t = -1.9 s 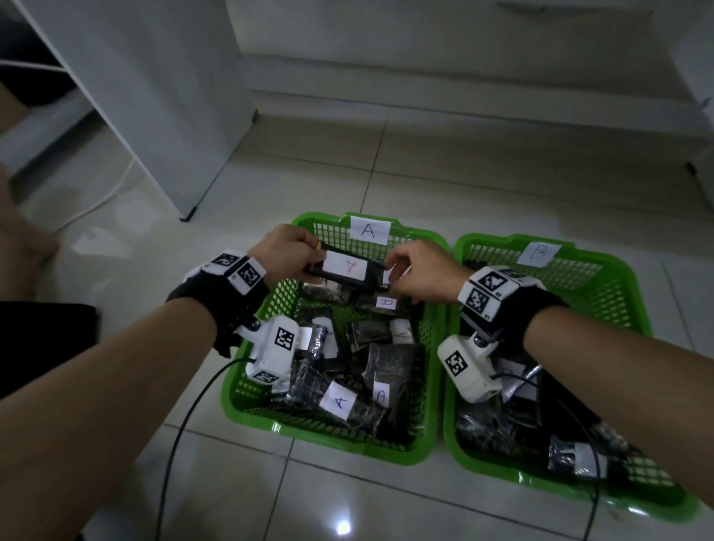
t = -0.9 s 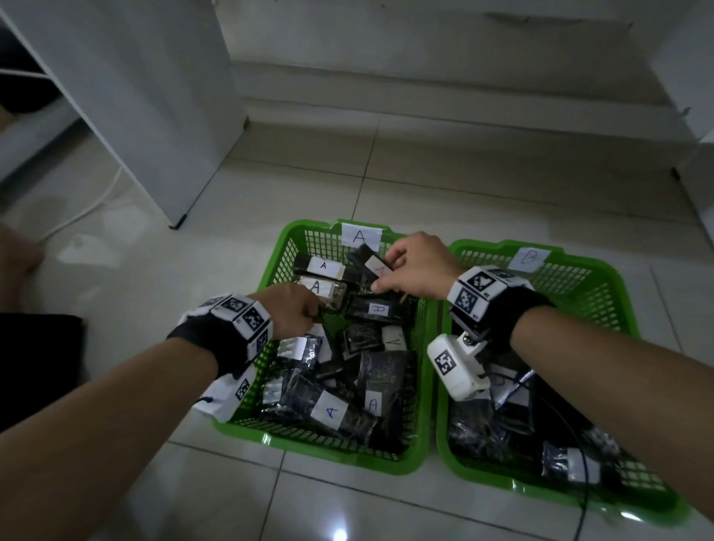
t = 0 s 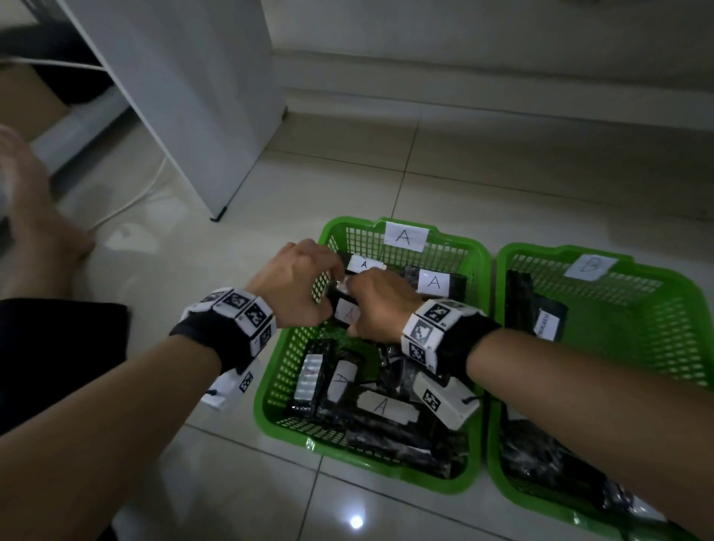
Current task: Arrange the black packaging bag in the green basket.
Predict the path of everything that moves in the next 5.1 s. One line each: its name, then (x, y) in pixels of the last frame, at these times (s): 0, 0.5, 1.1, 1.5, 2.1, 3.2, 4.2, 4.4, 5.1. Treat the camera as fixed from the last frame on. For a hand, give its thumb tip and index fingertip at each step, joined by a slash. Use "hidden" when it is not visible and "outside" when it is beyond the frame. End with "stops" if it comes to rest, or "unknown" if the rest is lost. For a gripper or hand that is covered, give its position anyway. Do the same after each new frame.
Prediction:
black bag with red A label: (346, 311) (353, 328) stops
black bag with long notched A label: (385, 408) (385, 408) (384, 401) (378, 329) (395, 263) (392, 292) hidden hidden (396, 258)
left hand: (330, 306)/(338, 287) (328, 315)/(326, 306) (335, 335)/(337, 311) (336, 322)/(336, 315) (353, 277)/(377, 249) (363, 310)/(385, 281) (395, 289)/(402, 308) (403, 287)/(402, 308) (389, 280)/(379, 274)
right hand: (353, 330)/(363, 310) (395, 343)/(395, 335) (380, 423)/(417, 402) (391, 337)/(403, 343) (389, 289)/(389, 261) (379, 360)/(417, 333) (383, 370)/(374, 351) (365, 365)/(374, 357) (375, 357)/(381, 355)

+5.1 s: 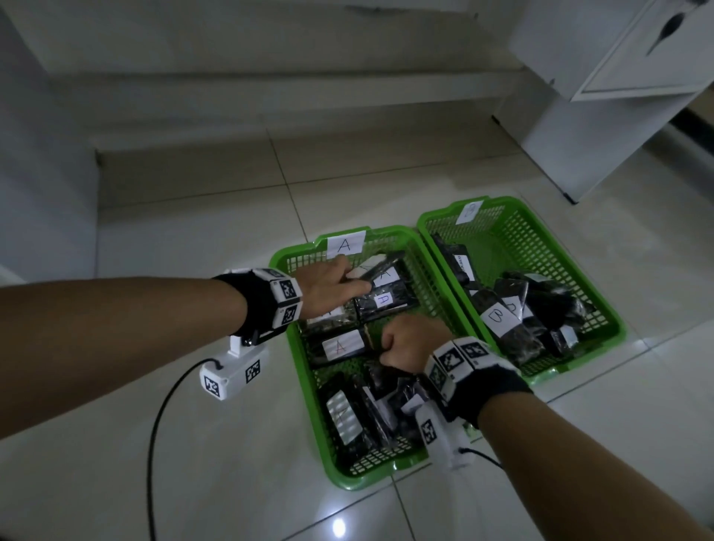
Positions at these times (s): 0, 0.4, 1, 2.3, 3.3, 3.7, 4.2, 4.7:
black bag with long notched A label: (366, 265) (396, 291) (397, 320) (401, 334) (401, 334) (401, 334) (401, 334) hidden
long shiny black bag with blue A label: (426, 417) (426, 417) (426, 417) (426, 417) (426, 417) (444, 355) (389, 306) (336, 273)
wide shiny black bag with blue A label: (439, 365) (439, 365) hidden (423, 370) (419, 378) (429, 386) stops
left hand: (373, 287)/(351, 286) (382, 319)/(381, 283) (326, 347)/(349, 281) (349, 340)/(367, 303) (382, 350)/(390, 337) (425, 369)/(419, 380) (364, 323)/(375, 290) (310, 248)/(323, 252)
right hand: (383, 358)/(382, 354) (424, 304)/(424, 260) (416, 312)/(402, 298) (434, 338)/(435, 331) (439, 391)/(429, 367) (443, 387)/(455, 362) (401, 334)/(411, 301) (357, 289)/(356, 264)

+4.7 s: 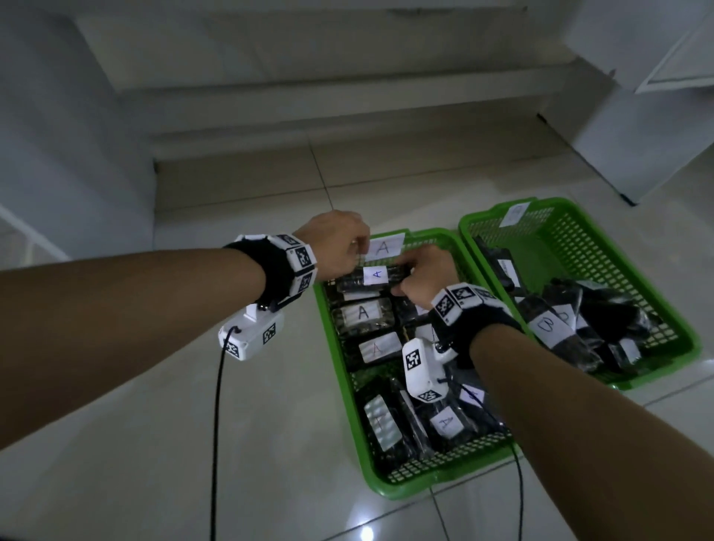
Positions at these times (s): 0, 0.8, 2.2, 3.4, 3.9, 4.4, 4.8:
black bag with glossy red A label: (383, 423) (383, 423) (400, 322) (370, 300) stops
slim black bag with A label: (413, 421) (413, 421) (413, 421) (413, 421) (413, 421) (421, 427) (412, 390)
left hand: (350, 250)/(363, 255) (336, 297)/(345, 282) (379, 320)/(372, 320) (347, 323)/(357, 285) (358, 314)/(356, 292) (325, 277)/(345, 273) (327, 279)/(338, 278)
right hand: (396, 292)/(395, 267) (384, 303)/(395, 299) (444, 302)/(438, 320) (393, 309)/(390, 304) (407, 345)/(405, 335) (400, 418)/(417, 398) (410, 384)/(424, 383)

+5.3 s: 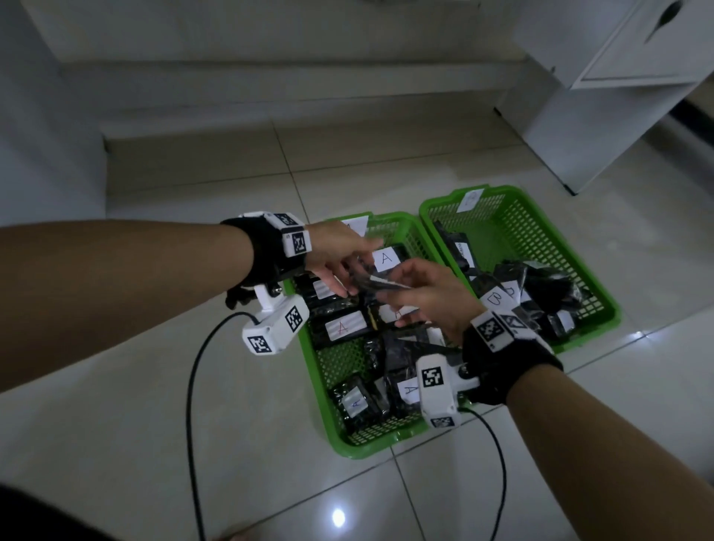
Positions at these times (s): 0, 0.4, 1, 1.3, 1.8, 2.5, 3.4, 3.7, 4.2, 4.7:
slim black bag with A label: (379, 282) (394, 256) (393, 249) (377, 248) (384, 247) stops
wide black bag with small blue A label: hidden (400, 351) (400, 351) (400, 351) (400, 351) (402, 333) (378, 272) (384, 277) (394, 275) (394, 275)
small shiny black bag with A label: hidden hidden hidden hidden hidden hidden (406, 341) (406, 341) (410, 343) (406, 271)
left hand: (381, 256)/(372, 269) (373, 255)/(374, 243) (340, 294)/(326, 261) (335, 293)/(327, 263) (338, 293)/(331, 263) (397, 342)/(385, 341) (320, 306)/(316, 271) (323, 306)/(313, 272) (370, 298)/(363, 303) (381, 276)/(384, 268)
right hand: (381, 300)/(393, 287) (402, 277)/(416, 245) (416, 254)/(405, 249) (398, 257)/(388, 248) (396, 282)/(390, 276) (415, 338)/(413, 332) (390, 286)/(379, 261) (405, 295)/(389, 260) (413, 357)/(409, 328) (413, 290)/(426, 279)

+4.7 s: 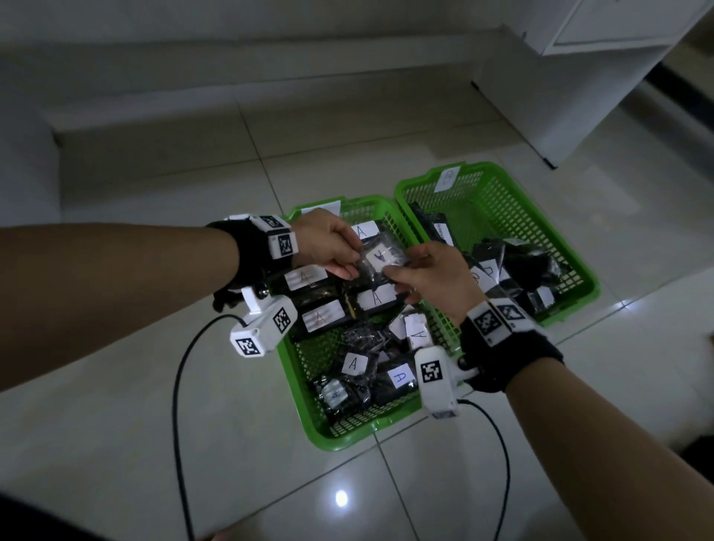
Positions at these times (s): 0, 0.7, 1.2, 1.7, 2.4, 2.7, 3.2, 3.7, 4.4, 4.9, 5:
wide shiny black bag with blue A label: (398, 377) (398, 377) (398, 377) (398, 377) (358, 313) (347, 300) (316, 315) (322, 321) (315, 313) stops
small shiny black bag with A label: (380, 257) (424, 319) (445, 314) (440, 324) (432, 342) (432, 342) (432, 342) (432, 342) (432, 342) hidden hidden
small black bag with A label: (355, 364) (355, 364) (374, 344) (364, 341) (364, 341) (364, 341) (364, 341) (357, 344) (379, 291) (341, 237) (336, 251)
left hand: (354, 263)/(358, 255) (344, 324)/(369, 316) (354, 347)/(364, 336) (344, 316)/(361, 321) (347, 311)/(350, 305) (317, 263)/(325, 270) (311, 317)/(297, 278) (322, 315)/(339, 302) (319, 291)/(341, 289) (322, 215)/(324, 215) (296, 198)/(303, 201)
right hand: (388, 275)/(402, 263) (428, 293)/(409, 298) (447, 286)/(438, 300) (410, 331)/(406, 338) (376, 306)/(370, 292) (365, 290)/(371, 281) (330, 304)/(342, 299) (366, 348)/(359, 323) (389, 284)/(393, 279) (357, 244)/(365, 234) (354, 243)/(359, 235)

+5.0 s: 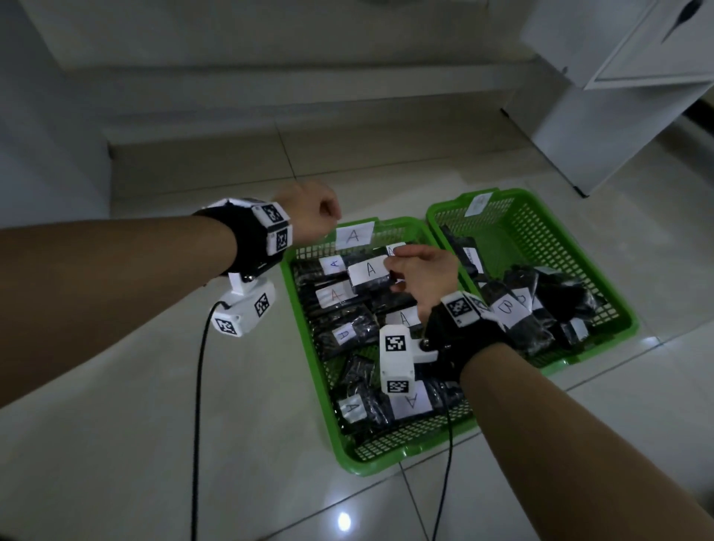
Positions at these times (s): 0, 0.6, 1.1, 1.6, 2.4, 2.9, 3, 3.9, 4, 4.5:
small black bag with A label: (368, 271) (330, 285) (350, 292) (323, 296) stops
black bag with large A label: (411, 402) (411, 402) (411, 402) (410, 406) (431, 302) (404, 272) (395, 270) stops
small black bag with glossy A label: (353, 408) (353, 408) (353, 408) (353, 411) (344, 235) (350, 229) (352, 228) (351, 226) (346, 222) (341, 234)
small black bag with white label: hidden hidden hidden hidden hidden hidden hidden (381, 233) (391, 237) (407, 259)
left hand: (335, 218)/(341, 221) (327, 299)/(316, 275) (347, 302)/(333, 297) (356, 410)/(359, 394) (342, 216)/(335, 237) (375, 217)/(349, 244) (375, 221)/(347, 247) (377, 261)/(370, 234) (377, 253)/(364, 231) (364, 260)/(359, 236)
right hand: (387, 264)/(393, 256) (339, 296)/(336, 292) (425, 344)/(409, 338) (420, 418)/(415, 387) (428, 288)/(422, 289) (394, 292)/(399, 256) (404, 289)/(391, 249) (389, 243)/(389, 238) (401, 239)/(398, 233) (413, 261)/(414, 241)

